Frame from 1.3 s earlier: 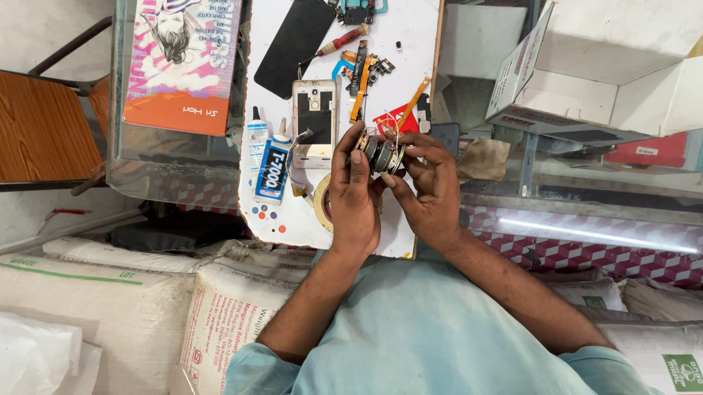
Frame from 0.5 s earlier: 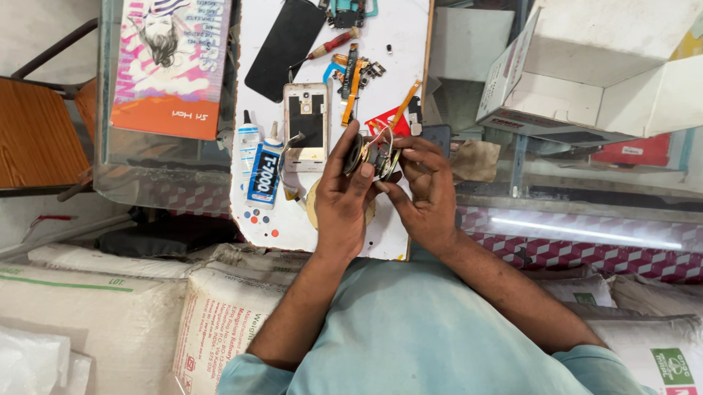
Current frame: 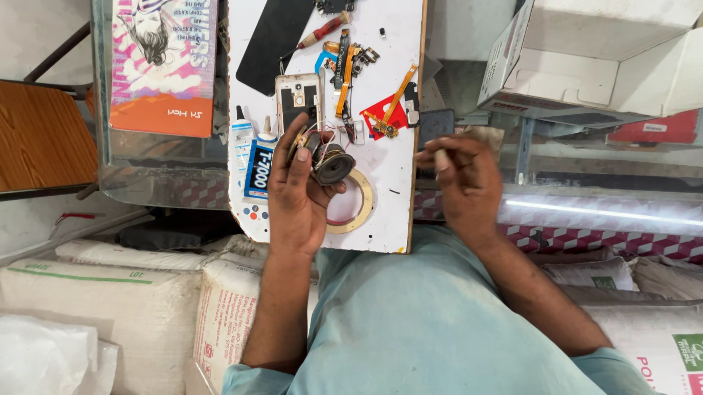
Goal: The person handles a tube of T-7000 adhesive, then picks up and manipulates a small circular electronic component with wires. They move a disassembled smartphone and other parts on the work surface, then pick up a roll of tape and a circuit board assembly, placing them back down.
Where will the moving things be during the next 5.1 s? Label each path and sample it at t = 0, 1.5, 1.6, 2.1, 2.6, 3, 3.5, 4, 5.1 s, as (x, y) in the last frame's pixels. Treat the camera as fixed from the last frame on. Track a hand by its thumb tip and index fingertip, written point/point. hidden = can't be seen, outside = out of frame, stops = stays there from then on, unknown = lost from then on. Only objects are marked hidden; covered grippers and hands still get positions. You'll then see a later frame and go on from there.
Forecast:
round black speaker with wires: (308, 145) (359, 153) (364, 154) (376, 158) (370, 156) (386, 160) (384, 157) (385, 154) (368, 161)
round black speaker with wires: (334, 167) (390, 181) (395, 181) (410, 176) (413, 166) (405, 166) hidden hidden hidden
left hand: (301, 149)/(301, 117) (366, 172)/(360, 126) (372, 173)/(363, 126) (387, 180)/(364, 127) (380, 177)/(358, 128) (397, 184)/(375, 136) (393, 176)/(374, 133) (396, 175)/(373, 134) (314, 201)/(281, 131)
right hand: (440, 159)/(443, 143) (396, 191)/(397, 160) (399, 189)/(400, 163) (419, 177)/(416, 157) (422, 166)/(423, 149) (412, 161)/(410, 145) (406, 165)/(398, 143) (404, 164)/(397, 144) (382, 193)/(390, 118)

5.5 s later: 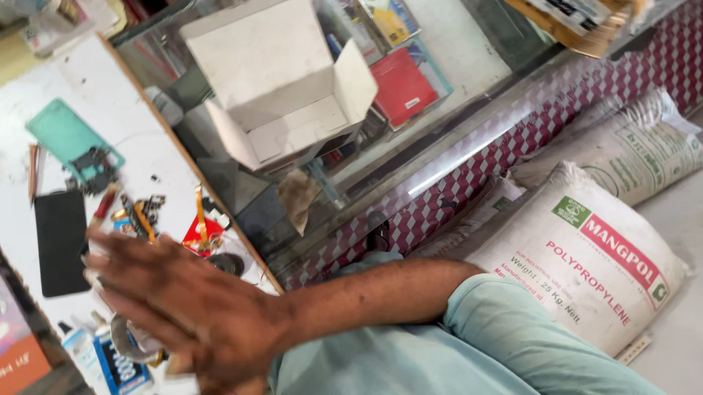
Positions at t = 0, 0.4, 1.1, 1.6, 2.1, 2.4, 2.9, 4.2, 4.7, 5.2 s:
T-7000 adhesive tubes: (110, 360) (110, 360) (110, 360) (110, 360) (110, 360) (110, 360) (100, 385) (9, 343) outside outside
white disassembled smartphone: (147, 270) (147, 270) (147, 270) (147, 270) (147, 270) (147, 270) (147, 270) (149, 274) (152, 276) (139, 328)
left hand: (174, 316)/(95, 256) (148, 327)/(64, 272) outside outside outside outside (123, 386)/(62, 389) (34, 346)/outside (26, 346)/outside (139, 375)/(100, 322)
right hand: (164, 365)/(133, 267) (195, 384)/(128, 317) unknown

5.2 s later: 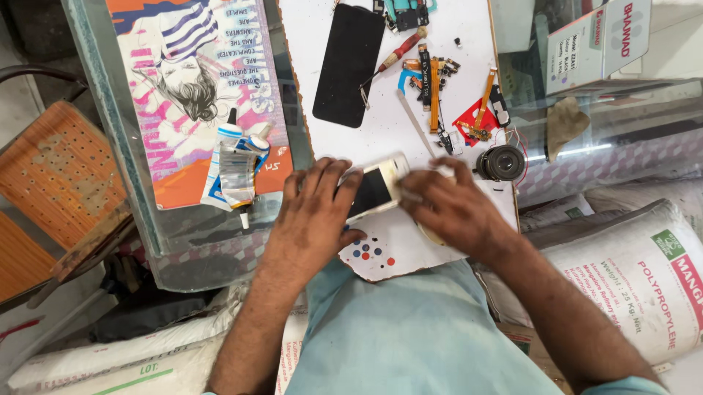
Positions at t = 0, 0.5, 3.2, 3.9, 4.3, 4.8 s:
white disassembled smartphone: (371, 190) (376, 196) (383, 197) stops
red-handled screwdriver: (400, 52) (384, 65) hidden hidden (290, 45) (290, 45)
thin orange stick tool: hidden hidden hidden (274, 66) (255, 83) (255, 83)
left hand: (362, 237)/(354, 168) (377, 219)/(339, 188) (357, 207)/(344, 183) (364, 212)/(349, 188) (353, 205)/(340, 180) (365, 208)/(357, 198)
right hand: (416, 209)/(400, 201) (406, 64)/(390, 55) unknown

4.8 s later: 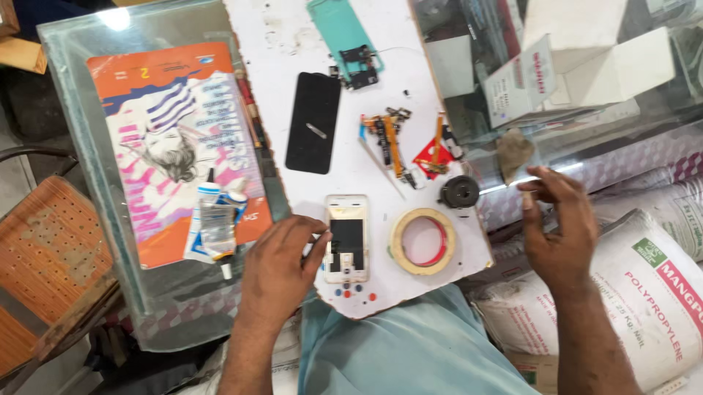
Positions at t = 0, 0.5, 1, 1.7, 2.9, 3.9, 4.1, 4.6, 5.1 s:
round black speaker with wires: (460, 192) (460, 192) (460, 192) (456, 214) (327, 255) (318, 218) stops
white disassembled smartphone: (347, 238) (379, 239) (377, 257) (377, 265) stops
roll of masking tape: (423, 241) (423, 241) (423, 241) (423, 241) (423, 241) (434, 250) (444, 245) (456, 246) (442, 249)
left hand: (327, 237)/(320, 228) (384, 273)/(365, 244) (377, 286)/(356, 249) (366, 272)/(352, 243) (333, 270)/(308, 238) (328, 233)/(307, 210) (319, 231)/(297, 207) (326, 247)/(312, 220) (387, 231)/(394, 215)
right hand: (527, 192)/(537, 168) (511, 203)/(519, 179) (473, 233)/(496, 194) (447, 236)/(460, 202) (347, 292)/(340, 248) (432, 293)/(449, 224) (439, 285)/(463, 218) (457, 281)/(462, 223) (447, 288)/(444, 239)

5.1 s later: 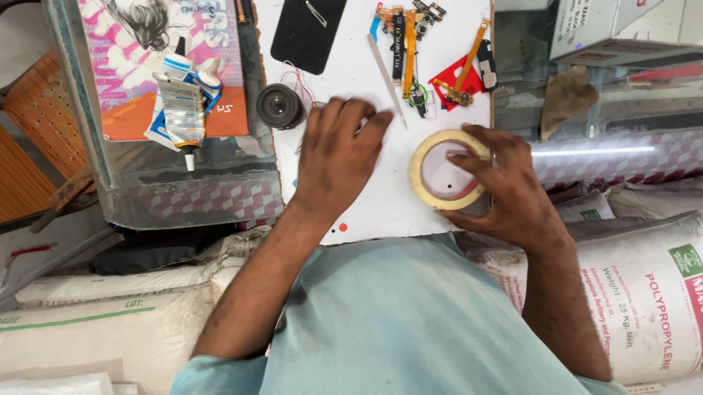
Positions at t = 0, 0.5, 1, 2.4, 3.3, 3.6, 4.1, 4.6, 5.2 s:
roll of masking tape: (450, 169) (433, 161) (433, 161) (412, 188) stops
open white cardboard box: (626, 30) (626, 30) outside outside stops
circuit board with orange flex cable: (462, 75) (462, 75) (462, 75) (462, 75) (462, 75) (463, 48) (561, 48) (504, 63) (536, 80)
orange and black ribbon cables: (404, 52) (404, 52) (404, 52) (404, 52) (404, 52) (404, 52) (406, 13) (437, 45) (504, 101)
small black phone module: (487, 65) (487, 65) (487, 65) (487, 65) (565, 58) (567, 64) (570, 73) (528, 74) (542, 96)
small black camera flex parts: (425, 18) (425, 18) (425, 18) (425, 18) (425, 18) (425, 18) (425, 18) (425, 18) (435, 6)
left hand: (380, 132)/(390, 112) (387, 124)/(399, 111) (398, 127)/(394, 103) (413, 237)/(410, 215) (433, 125)/(439, 101) (410, 83)/(409, 58) (409, 40)/(389, 34) (444, 68)/(425, 82) (435, 41)/(423, 16)
right hand: (446, 214)/(450, 153) (550, 89)/(578, 67) (611, 18)/outside (494, 85)/(523, 50) (543, 76)/(555, 33) (474, 80)/(490, 50) (545, 73)/(536, 58) (502, 68)/(478, 55) (511, 91)/(497, 71)

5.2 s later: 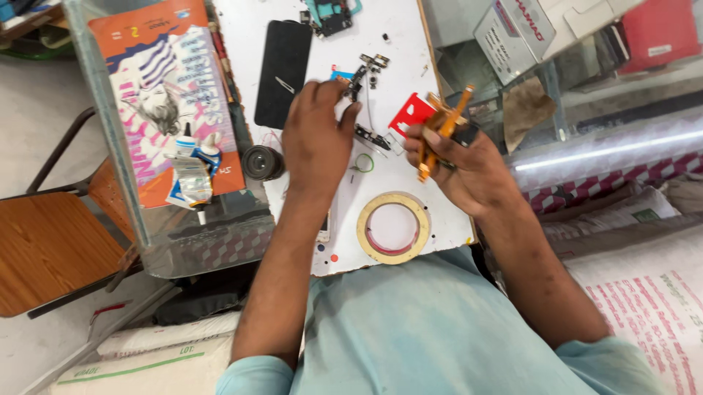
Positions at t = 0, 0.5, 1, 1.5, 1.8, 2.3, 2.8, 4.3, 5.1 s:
circuit board with orange flex cable: (451, 123) (471, 128) (449, 112) (452, 114) (468, 125) (424, 124) (447, 125) (447, 141) (451, 147)
orange and black ribbon cables: (434, 143) (450, 157) (424, 136) (434, 133) (446, 147) (406, 138) (424, 143) (425, 155) (430, 163)
small black phone module: (465, 134) (476, 149) (453, 124) (471, 125) (481, 126) hidden hidden hidden hidden
small black camera flex parts: (358, 80) (364, 65) (367, 83) (364, 105) (369, 100) (402, 121) (433, 132) hidden hidden
narrow black circuit strip: (373, 138) (373, 138) (373, 138) (373, 138) (373, 138) (373, 138) (366, 136) (397, 134) (423, 157)
left hand: (360, 107)/(346, 92) (368, 76)/(351, 65) (371, 87)/(363, 78) (347, 96)/(342, 80) (364, 108)/(358, 101) (379, 107)/(375, 102) (353, 122)/(343, 110) (390, 142)/(381, 123) (366, 133)/(358, 128)
right hand: (434, 135)/(426, 118) (446, 158)/(435, 137) (436, 111)/(415, 104) (448, 96)/(432, 103) (464, 111)/(447, 116) (426, 100)/(404, 107) (448, 108)/(426, 109) (453, 124)/(423, 126) (452, 130)/(430, 127)

